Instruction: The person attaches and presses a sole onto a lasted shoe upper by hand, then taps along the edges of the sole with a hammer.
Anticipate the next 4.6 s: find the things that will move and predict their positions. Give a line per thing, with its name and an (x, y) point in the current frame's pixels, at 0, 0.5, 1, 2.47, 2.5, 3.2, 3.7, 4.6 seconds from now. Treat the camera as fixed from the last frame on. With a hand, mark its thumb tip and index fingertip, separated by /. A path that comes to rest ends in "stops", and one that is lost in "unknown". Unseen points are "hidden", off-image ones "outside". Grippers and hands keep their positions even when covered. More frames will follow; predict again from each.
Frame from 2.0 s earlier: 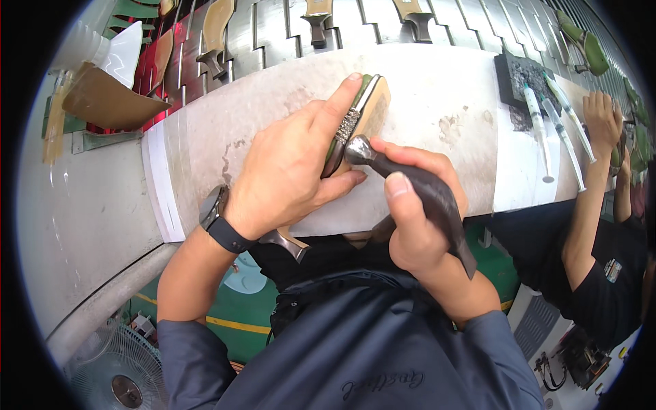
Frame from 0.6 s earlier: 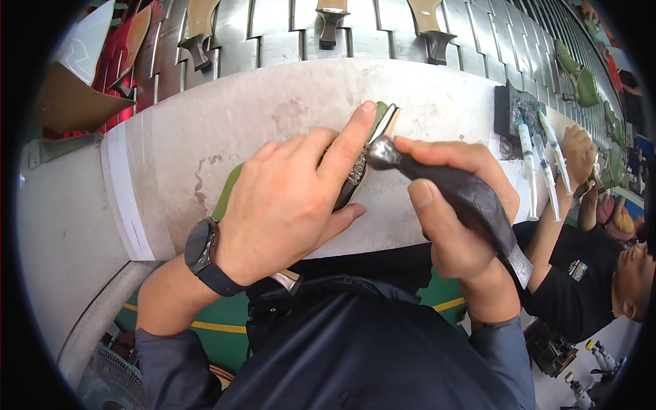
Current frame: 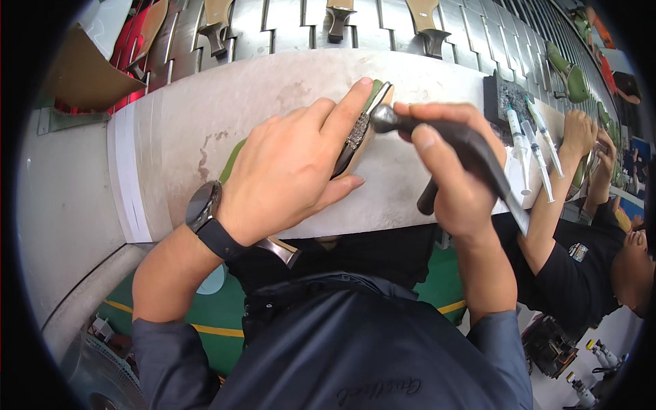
dark cobbler's hammer: (461, 143) (441, 176) (350, 262) (344, 279) (343, 278) (446, 77) (441, 140) outside
silver heeled sandal on green last: (346, 154) (348, 151) (336, 157) (310, 176) (308, 174) (318, 160) (287, 160) (249, 303)
left hand: (338, 176)/(365, 79) (338, 180)/(364, 78) (332, 176)/(365, 72) (301, 136)/(303, 125) (299, 136)/(301, 126) (349, 158)/(316, 106) (342, 189)/(349, 26) (353, 328)/(352, 340)
right hand: (417, 128)/(416, 108) (398, 170)/(410, 136) (327, 219)/(333, 197) (322, 238)/(322, 221) (322, 236)/(320, 221) (401, 59)/(389, 52) (397, 119)/(389, 106) outside/(453, 376)

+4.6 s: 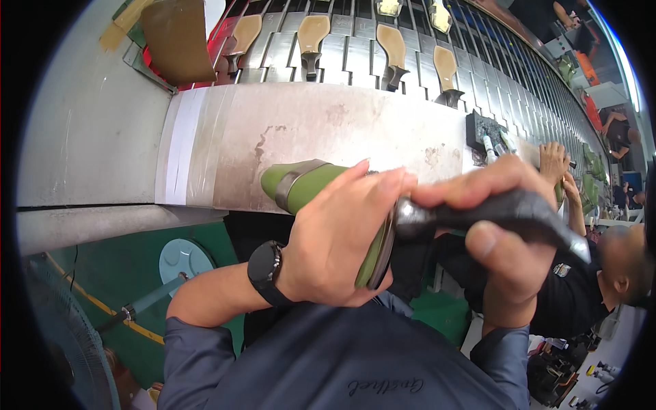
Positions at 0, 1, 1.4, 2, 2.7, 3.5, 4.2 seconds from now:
dark cobbler's hammer: (497, 212) (397, 199) (400, 182) (387, 215) (385, 188) (417, 197) (398, 236)
silver heeled sandal on green last: (323, 190) (298, 161) (296, 162) (297, 167) (298, 159) (304, 157) (300, 166)
left hand: (384, 246)/(404, 174) (322, 208)/(314, 172) (333, 212)/(315, 177) (319, 202)/(316, 182) (317, 197)/(319, 177) (321, 198)/(319, 174) (316, 199)/(315, 181)
right hand: (473, 240)/(463, 192) (368, 195)/(367, 182) (366, 185)/(360, 167) (350, 215)/(346, 193) (347, 193)/(344, 172) (414, 203)/(417, 176) (358, 240)/(362, 214)

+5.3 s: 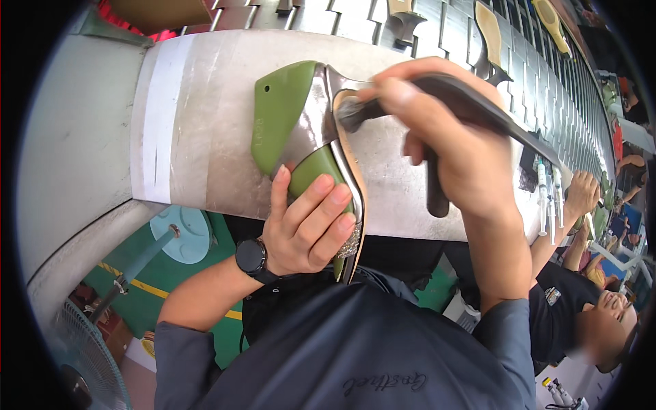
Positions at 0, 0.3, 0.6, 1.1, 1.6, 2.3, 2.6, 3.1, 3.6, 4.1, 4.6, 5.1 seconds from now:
dark cobbler's hammer: (451, 97) (439, 92) (466, 132) stops
silver heeled sandal on green last: (318, 159) (318, 152) (236, 138) (511, 138) (566, 107) stops
rhinestone-strap shoe upper on green last: hidden hidden outside outside outside outside outside (555, 0) (388, 253) (241, 187) (237, 173) (235, 186)
tan sole with heel: (490, 39) (490, 39) (490, 39) (490, 39) (490, 39) (503, 50) (559, 2) outside (427, 139) (451, 143) (445, 169) (430, 138)
left hand: (347, 220)/(350, 213) (351, 221)/(353, 207) (140, 261)/(153, 135) (341, 222)/(369, 211) outside (339, 192)/(343, 179) (336, 197)/(338, 183) (343, 202)/(338, 187) (341, 164)/(373, 170) (229, 147)/(236, 89) (191, 164)/(231, 105) (192, 207)/(225, 104)
right hand: (403, 87)/(391, 86) (383, 102)/(378, 103) (440, 179)/(450, 133) (558, 196)/(539, 146) (590, 112)/(602, 115) (507, 42)/(510, 45) (551, 12)/(554, 10) outside (450, 149)/(367, 163) (452, 120)/(434, 123) (503, 180)/(454, 156) (401, 182)/(405, 196)

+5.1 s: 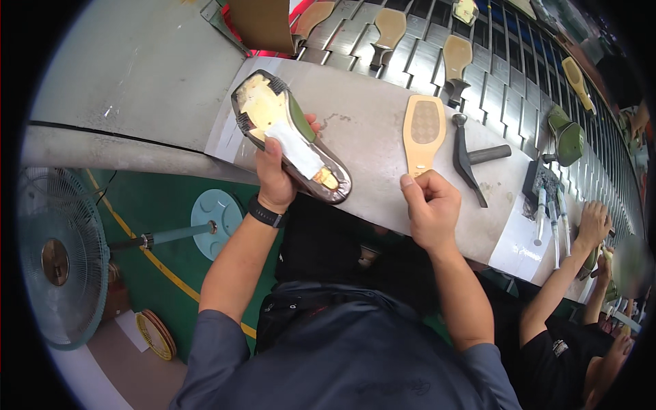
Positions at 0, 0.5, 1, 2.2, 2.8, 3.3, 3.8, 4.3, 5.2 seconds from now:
rhinestone-strap shoe upper on green last: (289, 136) (318, 112) (332, 131) (324, 157) (309, 152) (302, 154) (284, 153) (283, 144) (310, 183)
tan sole with heel: (422, 143) (424, 152) (402, 238) (360, 212) (352, 214) (368, 201) (382, 183) (392, 163) (261, 212)
left hand: (261, 136)/(294, 105) (335, 147)/(348, 103) (337, 165)/(366, 112) (360, 236)/(413, 128) (350, 188)/(402, 127) (341, 194)/(411, 123) (343, 70)/(416, 84) (356, 119)/(410, 72) (251, 154)/(247, 144)
right hand: (401, 176)/(406, 191) (426, 209)/(434, 194) (396, 245)/(390, 238) (354, 245)/(346, 223) (348, 238)/(336, 234) (374, 228)/(349, 221) (397, 187)/(366, 186) (407, 158)/(380, 162) (279, 230)/(302, 249)

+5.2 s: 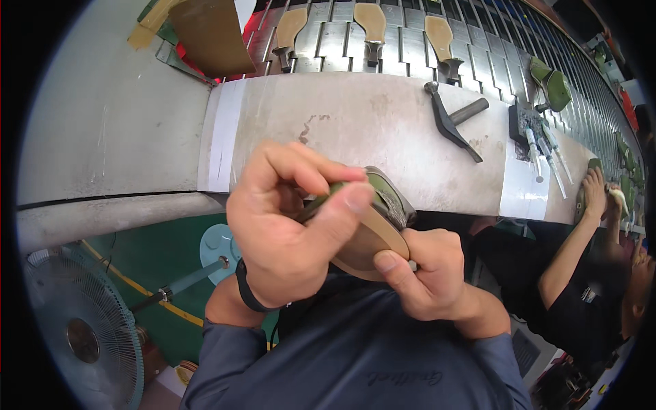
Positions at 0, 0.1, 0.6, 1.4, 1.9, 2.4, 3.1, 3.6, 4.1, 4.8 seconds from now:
rhinestone-strap shoe upper on green last: (381, 197) (372, 193) (391, 194) (363, 136) (412, 167) (388, 186) (371, 192) (370, 189) (379, 166) (388, 169)
tan sole with heel: (367, 244) (348, 232) (357, 213) (386, 138) (388, 155) (412, 178) (387, 203) (386, 201) (404, 173) (413, 169)
left hand: (352, 190)/(334, 179) (328, 167)/(323, 158) (376, 144)/(363, 124) (384, 43)/(405, 37) (404, 63)/(427, 44) (305, 122)/(354, 120) (350, 110)/(402, 122) (348, 108)/(400, 123) (408, 73)/(412, 90) (404, 67)/(417, 87)
right hand: (377, 253)/(396, 261) (373, 244)/(384, 248) (377, 223)/(391, 234) (400, 153)/(384, 178) (425, 146)/(431, 130) (468, 202)/(458, 180) (397, 168)/(397, 148) (393, 161)/(391, 143) (400, 115)/(408, 95) (404, 114)/(434, 115)

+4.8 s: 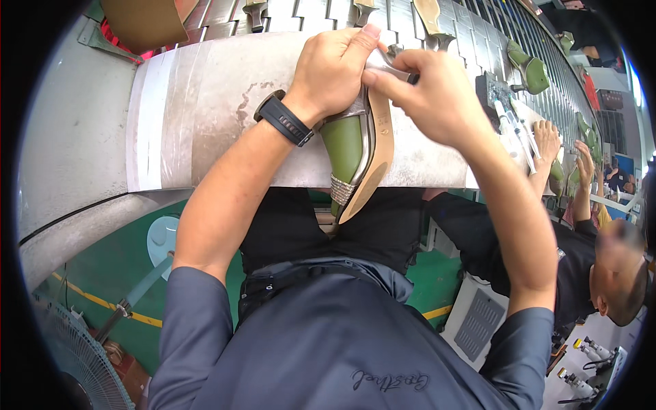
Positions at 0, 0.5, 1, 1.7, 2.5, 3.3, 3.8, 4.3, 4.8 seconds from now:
rhinestone-strap shoe upper on green last: (344, 143) (346, 139) (348, 139) (349, 136) (332, 110) (311, 110) (315, 115) (315, 112) (323, 113)
tan sole with heel: (376, 143) (378, 145) (380, 140) (381, 135) (339, 137) (327, 143) (320, 169) (332, 143) (330, 146)
left hand: (373, 24)/(383, 48) (375, 25)/(383, 46) (382, 27)/(383, 45) (388, 28)/(383, 41) (325, 163)/(310, 107) (334, 171)/(311, 120) (339, 172)/(316, 129) (341, 169)/(309, 123) (339, 171)/(315, 130)
right hand: (370, 78)/(403, 81) (371, 114)/(391, 113) (369, 105)/(390, 116) (370, 120)/(371, 98) (343, 142)/(342, 86) (326, 149)/(328, 100) (334, 135)/(337, 108) (342, 143)/(332, 96) (347, 138)/(342, 101)

